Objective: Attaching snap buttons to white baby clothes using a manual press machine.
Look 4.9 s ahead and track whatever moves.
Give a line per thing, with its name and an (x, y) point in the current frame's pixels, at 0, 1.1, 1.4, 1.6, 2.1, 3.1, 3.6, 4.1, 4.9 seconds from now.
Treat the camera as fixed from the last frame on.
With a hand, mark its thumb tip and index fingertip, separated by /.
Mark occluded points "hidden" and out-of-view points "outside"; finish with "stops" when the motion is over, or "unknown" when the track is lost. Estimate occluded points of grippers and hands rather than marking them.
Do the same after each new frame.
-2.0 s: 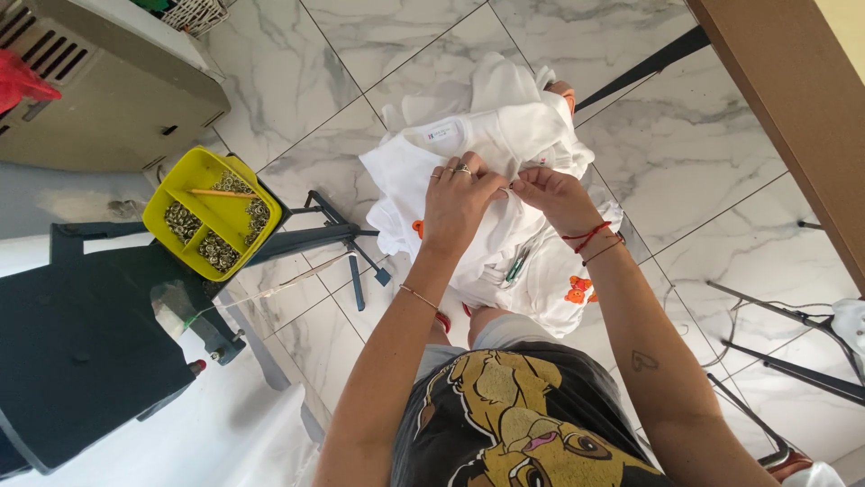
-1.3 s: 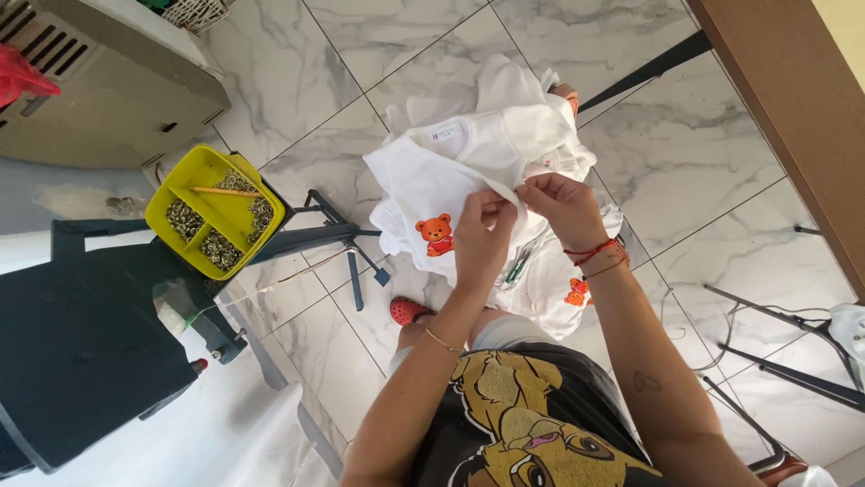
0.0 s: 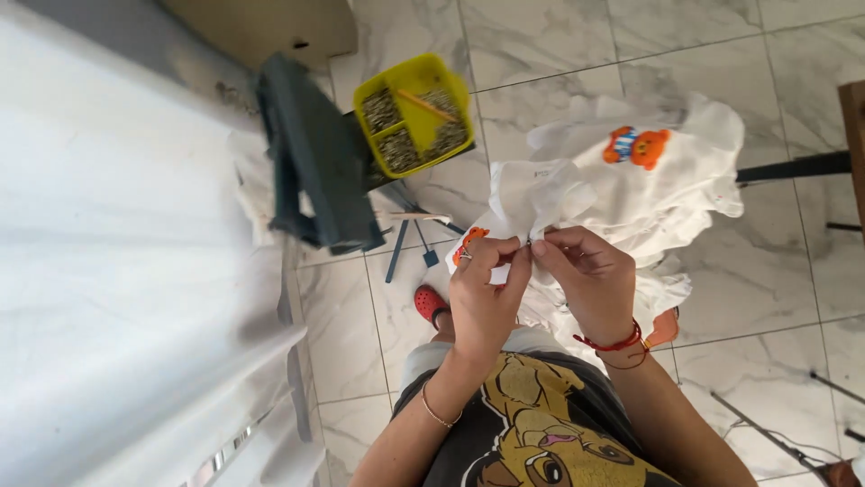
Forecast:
white baby garment with orange bear print: (520, 214) (394, 279) (394, 273) (384, 259) (384, 255) (508, 264) (642, 193) (633, 190) (633, 190)
white baby garment with orange bear print: (651, 298) (651, 298) (651, 298) (651, 298) (651, 298) (651, 298) (651, 298) (651, 298) (642, 313)
left hand: (522, 251)/(516, 248) (353, 246)/(359, 252) (352, 246)/(358, 251) (354, 245)/(358, 250) (355, 247)/(359, 250) (540, 220)/(545, 221) (614, 253)/(660, 212) (625, 290)/(651, 284) (613, 362)/(618, 359)
right hand: (532, 243)/(538, 243) (383, 238)/(392, 237) (382, 241)/(390, 228) (384, 247)/(392, 227) (378, 239)/(389, 199) (549, 233)/(550, 231) (735, 276)/(751, 256) (544, 363)/(542, 349) (542, 348)/(540, 339)

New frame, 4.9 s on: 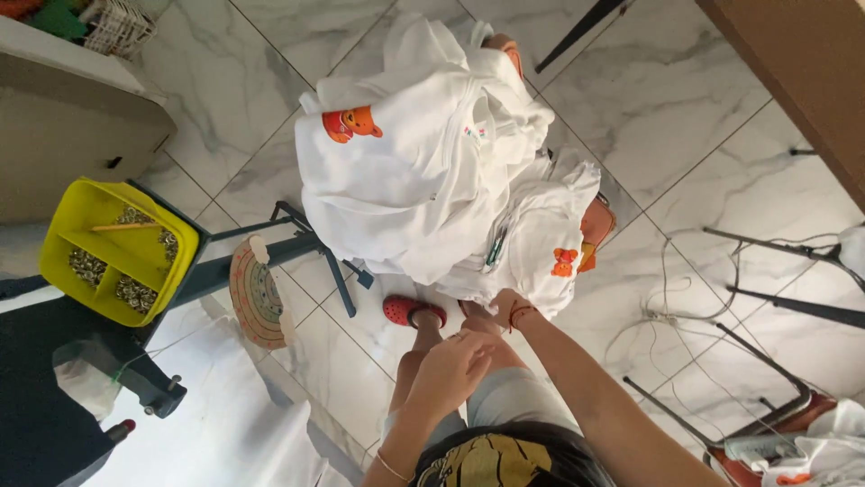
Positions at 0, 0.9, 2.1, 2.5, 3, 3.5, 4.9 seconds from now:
white baby garment with orange bear print: (541, 246) (566, 360) outside outside outside outside outside
left hand: (489, 355)/(498, 345) (516, 349)/(497, 329) (314, 413)/(308, 387) outside outside outside outside
right hand: (492, 315)/(490, 305) (621, 331)/(605, 302) (434, 389)/(418, 344) (331, 454)/(370, 452) (230, 381)/(254, 397) outside outside

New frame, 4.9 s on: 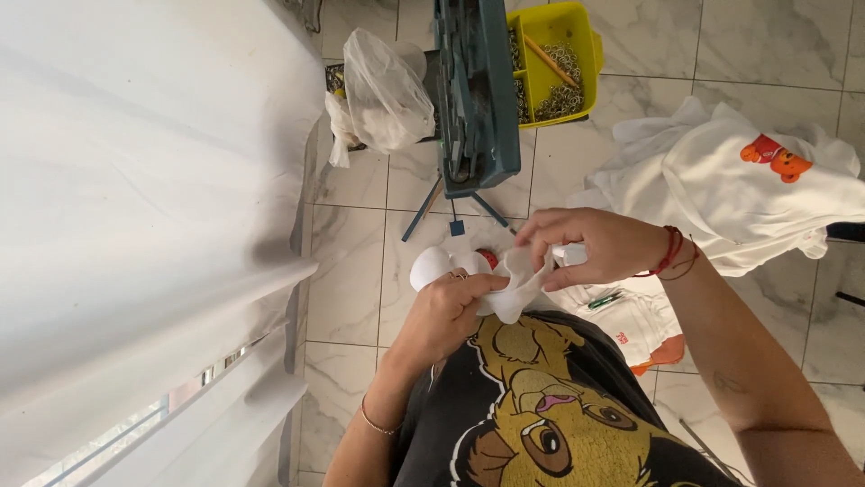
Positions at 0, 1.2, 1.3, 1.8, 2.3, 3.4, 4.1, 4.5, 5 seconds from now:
white baby garment with orange bear print: (503, 281) (508, 294) (511, 288) (508, 270) (517, 263) (521, 228) (474, 230) (453, 249) (453, 253)
left hand: (468, 296)/(507, 285) (471, 304)/(516, 288) (466, 301)/(512, 274) (457, 307)/(480, 257) (461, 306)/(499, 252) (545, 241)/(539, 236) (485, 247)/(486, 245) (462, 252)/(464, 250) (466, 253)/(466, 252)
right hand: (541, 287)/(541, 270) (557, 285)/(550, 289) (555, 274)/(545, 270) (578, 251)/(567, 231) (581, 230)/(590, 203) (557, 243)/(561, 218) (500, 51)/(505, 58) (502, 117)/(508, 123) (458, 188)/(459, 182)

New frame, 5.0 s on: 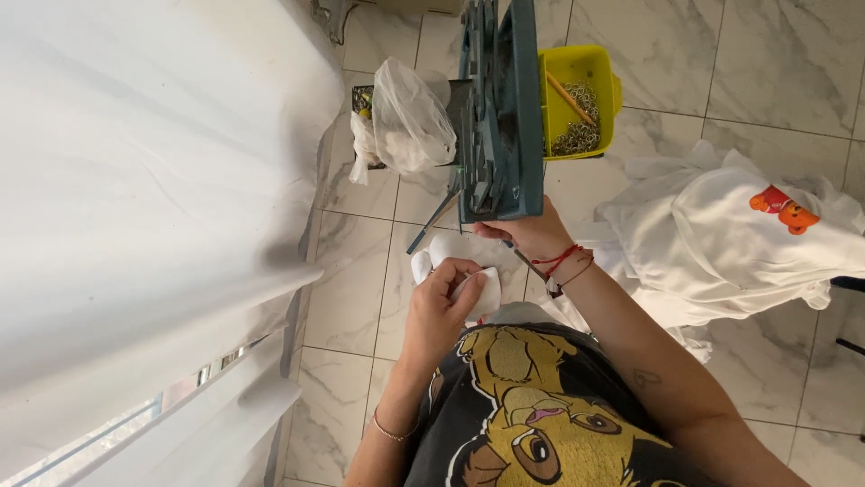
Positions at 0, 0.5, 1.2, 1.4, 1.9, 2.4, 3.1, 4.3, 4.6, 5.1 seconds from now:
white baby garment with orange bear print: (466, 277) (478, 275) (480, 275) (477, 276) (476, 273) (481, 265) (476, 263) (465, 283) stops
right hand: (474, 213)/(475, 207) (477, 213)/(475, 198) (482, 219)/(482, 204) (480, 217)/(482, 204) (484, 215)/(486, 204) (481, 218)/(481, 201) (567, 71)/(564, 79) (492, 210)/(497, 232) (494, 213)/(494, 217) (493, 217)/(493, 215)

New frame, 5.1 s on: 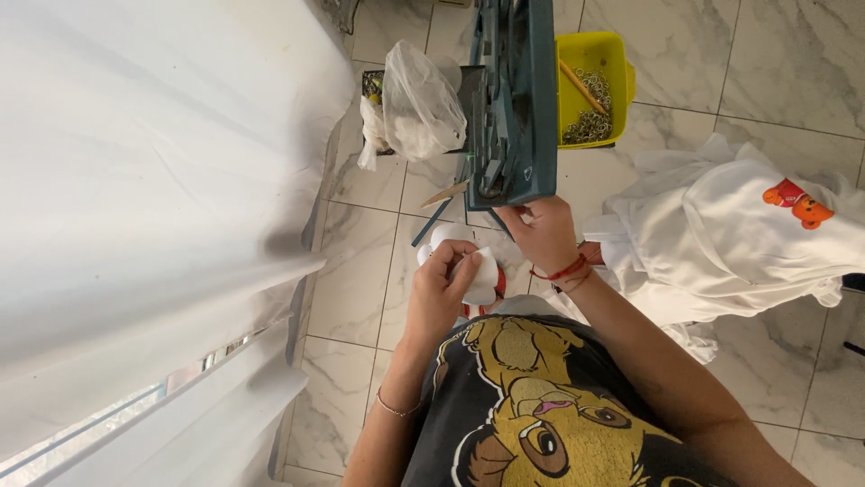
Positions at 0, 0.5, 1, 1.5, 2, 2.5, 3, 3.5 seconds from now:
white baby garment with orange bear print: (469, 268) (479, 256) (483, 251) (487, 235) (487, 220) (486, 233) (447, 192) (490, 228)
left hand: (473, 257)/(477, 253) (487, 258)/(493, 249) (502, 269)/(485, 262) (474, 223)/(473, 231) (472, 202)/(475, 210) (469, 201)/(470, 210) (467, 202)/(466, 214) (465, 200)/(451, 217)
right hand: (502, 204)/(503, 202) (494, 252)/(489, 240) (499, 262)/(487, 249) (516, 226)/(508, 213) (508, 193)/(506, 197) (493, 184)/(502, 196) (483, 180)/(504, 205) (513, 218)/(546, 237)

